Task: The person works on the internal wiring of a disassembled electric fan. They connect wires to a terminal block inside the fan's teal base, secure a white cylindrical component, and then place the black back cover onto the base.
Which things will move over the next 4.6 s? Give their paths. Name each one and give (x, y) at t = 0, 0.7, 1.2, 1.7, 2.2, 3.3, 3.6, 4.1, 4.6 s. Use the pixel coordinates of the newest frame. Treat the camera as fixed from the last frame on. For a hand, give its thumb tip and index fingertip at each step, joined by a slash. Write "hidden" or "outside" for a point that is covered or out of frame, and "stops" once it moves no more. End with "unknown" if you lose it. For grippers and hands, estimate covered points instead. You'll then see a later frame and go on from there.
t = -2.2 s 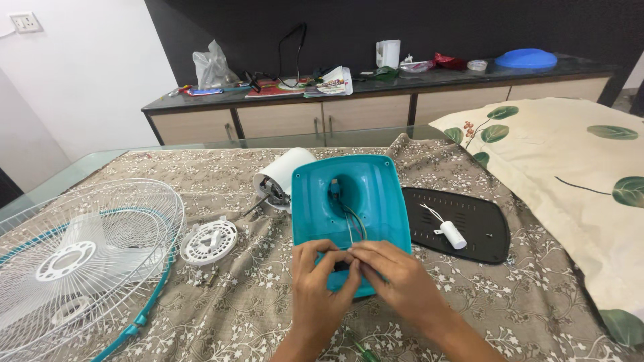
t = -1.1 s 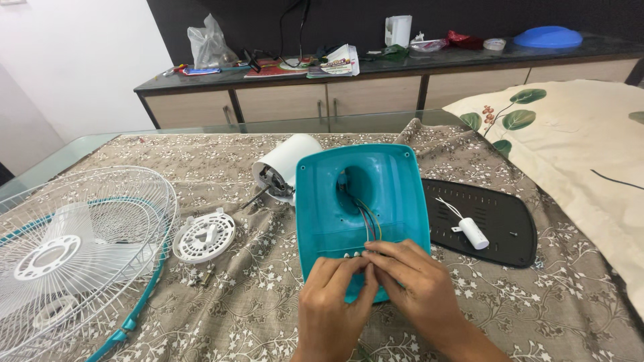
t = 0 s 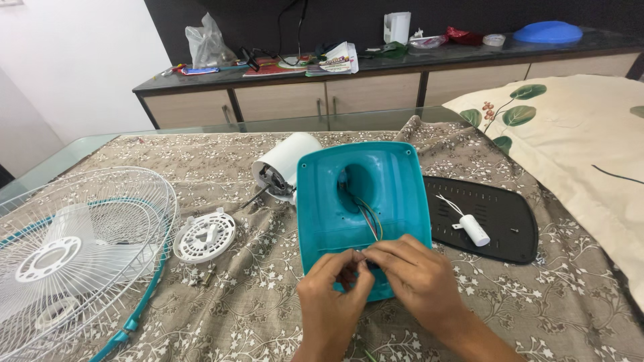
left hand: (364, 265)/(360, 256) (363, 264)/(359, 251) (365, 262)/(360, 256) (372, 263)/(359, 268) (371, 265)/(359, 268) (374, 267)/(359, 269) (377, 267)/(361, 274) (366, 276)/(356, 282) (346, 256)/(339, 272)
right hand: (378, 266)/(370, 250) (381, 261)/(371, 246) (379, 261)/(375, 247) (381, 265)/(374, 250) (380, 263)/(373, 252) (382, 267)/(372, 251) (382, 269)/(373, 254) (378, 276)/(368, 263) (392, 253)/(382, 242)

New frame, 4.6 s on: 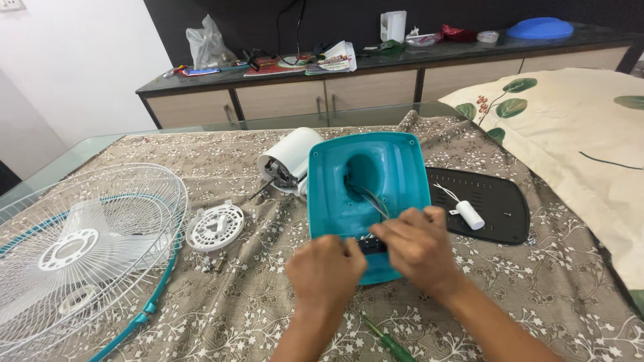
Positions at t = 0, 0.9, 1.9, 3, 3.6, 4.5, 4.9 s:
white cylindrical capacitor with leads: (470, 215) (470, 215) (470, 215) (481, 201) (401, 245) hidden hidden
bundle of coloured fan wires: (375, 203) (369, 202) (370, 206) (362, 208) stops
left hand: (343, 241)/(336, 256) (359, 245)/(354, 239) (328, 234)/(323, 233) (317, 229)/(314, 231) (354, 239)/(350, 228) (334, 228)/(335, 218) (333, 223)/(332, 225)
right hand: (386, 236)/(377, 226) (375, 240)/(365, 226) (385, 236)/(376, 221) (473, 204)/(485, 190) (394, 243)/(409, 226) (366, 249)/(372, 240) (365, 220)/(366, 207)

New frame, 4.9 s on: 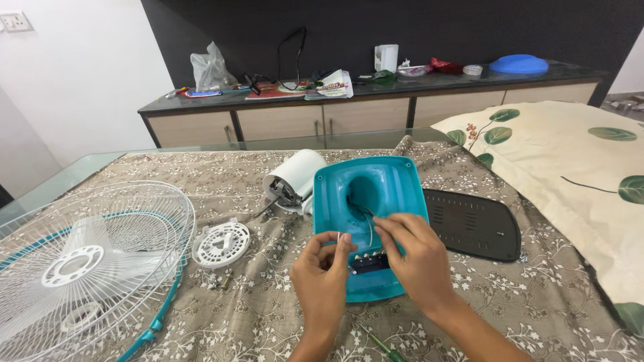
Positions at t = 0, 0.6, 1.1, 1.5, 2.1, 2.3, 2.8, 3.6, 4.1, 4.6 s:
left hand: (347, 236)/(344, 238) (353, 192)/(349, 193) (362, 188)/(361, 187) (366, 185)/(367, 189) (370, 185)/(368, 188) (368, 188)/(366, 192) (369, 193)/(367, 189) (363, 196)/(359, 189) (362, 195)/(360, 188) (366, 204)/(364, 196)
right hand: (377, 233)/(377, 220) (361, 201)/(363, 196) (367, 192)/(369, 186) (370, 191)/(372, 182) (382, 187)/(382, 175) (383, 193)/(376, 182) (379, 193)/(376, 186) (380, 199)/(380, 199) (373, 196)/(372, 186) (379, 195)/(379, 208)

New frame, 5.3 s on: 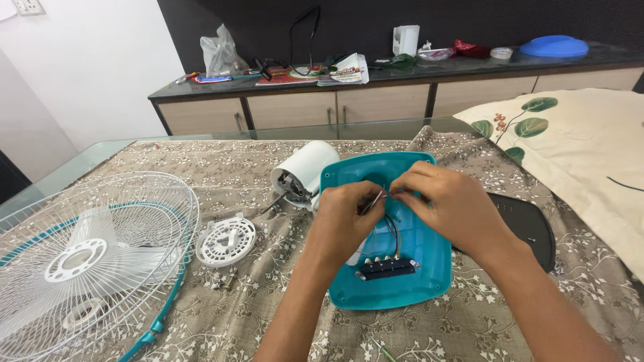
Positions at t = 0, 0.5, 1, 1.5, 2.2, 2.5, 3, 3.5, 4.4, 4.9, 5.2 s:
white cylindrical capacitor with leads: (355, 252) (357, 253) (361, 252) (361, 250) (351, 261) stops
left hand: (383, 201)/(382, 189) (386, 201)/(385, 193) (385, 201)/(384, 193) (382, 199)/(381, 191) (378, 219)/(375, 214) (372, 216)/(371, 207) (359, 223)/(355, 213) (357, 216)/(360, 209) (372, 214)/(369, 210) (375, 217)/(372, 211) (375, 225)/(371, 223)
right hand: (398, 198)/(395, 189) (394, 193)/(400, 198) (396, 190)/(403, 190) (393, 197)/(392, 188) (391, 206)/(395, 208) (387, 205)/(392, 211) (379, 207)/(403, 220) (364, 238)/(368, 232) (375, 219)/(378, 221) (392, 218)/(390, 205) (384, 221)/(376, 209)

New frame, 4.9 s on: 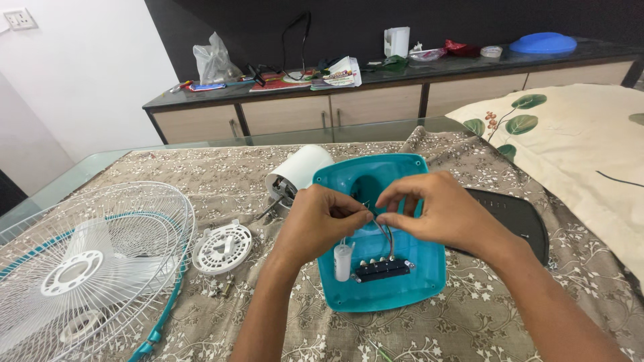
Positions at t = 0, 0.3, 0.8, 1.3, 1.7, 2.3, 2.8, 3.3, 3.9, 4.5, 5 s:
white cylindrical capacitor with leads: (342, 262) (342, 265) (343, 271) (346, 261) (348, 259) (349, 256) (350, 255) (350, 256) (352, 254) stops
left hand: (367, 218)/(364, 213) (367, 226)/(364, 224) (372, 233)/(366, 230) (376, 215)/(372, 215) (385, 225)/(378, 230) (366, 213)/(367, 216) (366, 210)/(358, 220) (367, 211)/(361, 221) (377, 213)/(374, 209) (377, 209)/(372, 209) (379, 206)/(375, 201)
right hand: (383, 218)/(382, 206) (376, 222)/(368, 210) (380, 226)/(377, 218) (383, 212)/(385, 211) (396, 210)/(393, 212) (385, 209)/(383, 199) (380, 213)/(376, 204) (386, 208)/(378, 198) (384, 202)/(384, 204) (395, 198)/(391, 190) (387, 203)/(385, 195)

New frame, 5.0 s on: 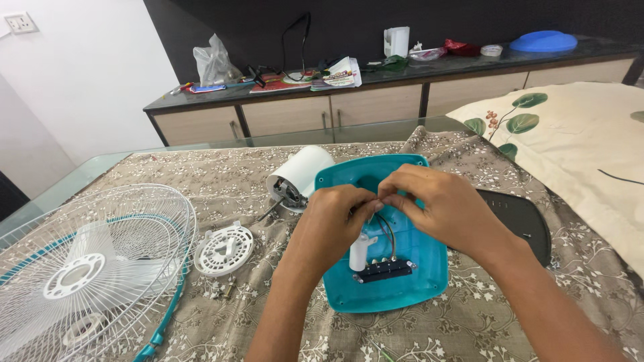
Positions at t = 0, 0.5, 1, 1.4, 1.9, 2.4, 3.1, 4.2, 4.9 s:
right hand: (389, 203)/(387, 194) (387, 196)/(388, 199) (386, 194)/(380, 186) (387, 202)/(376, 191) (386, 201)/(386, 195) (391, 200)/(386, 191) (391, 210)/(385, 200) (390, 206)/(386, 199) (384, 217)/(374, 205)

